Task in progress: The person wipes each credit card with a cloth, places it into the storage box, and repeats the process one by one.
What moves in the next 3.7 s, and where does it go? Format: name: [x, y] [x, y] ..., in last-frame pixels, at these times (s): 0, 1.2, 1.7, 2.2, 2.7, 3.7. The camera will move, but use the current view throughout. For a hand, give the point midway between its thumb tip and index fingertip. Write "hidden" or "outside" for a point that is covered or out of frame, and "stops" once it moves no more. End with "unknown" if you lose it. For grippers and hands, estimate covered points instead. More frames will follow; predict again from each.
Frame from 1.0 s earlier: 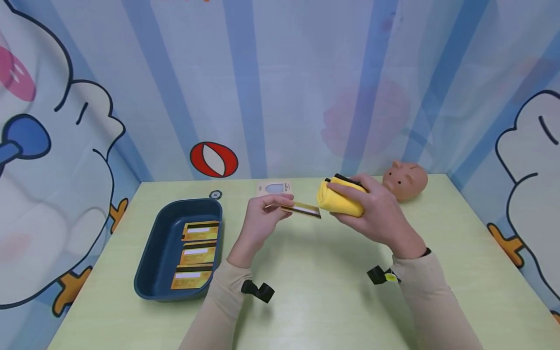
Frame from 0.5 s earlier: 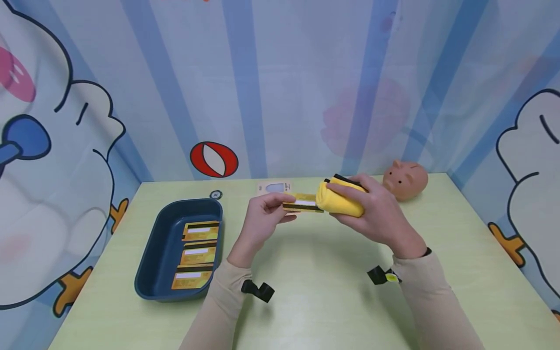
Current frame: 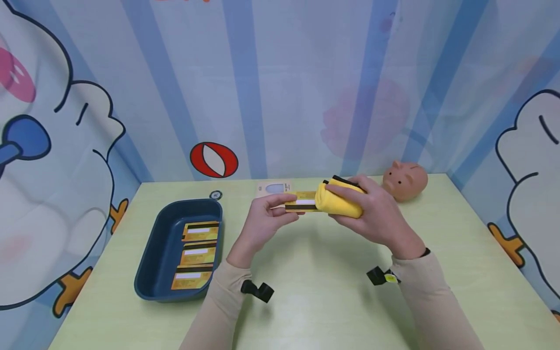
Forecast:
gold credit card: [304, 202] hidden hidden [301, 212] [286, 219] [197, 233]
yellow cloth with black trim: [339, 199] [320, 210] [316, 211] [320, 214] [324, 220] [364, 226]
left hand: [296, 204] [308, 206] [305, 206] [298, 208] [280, 212] [197, 225]
right hand: [326, 201] [304, 215] [301, 215] [307, 217] [309, 223] [343, 206]

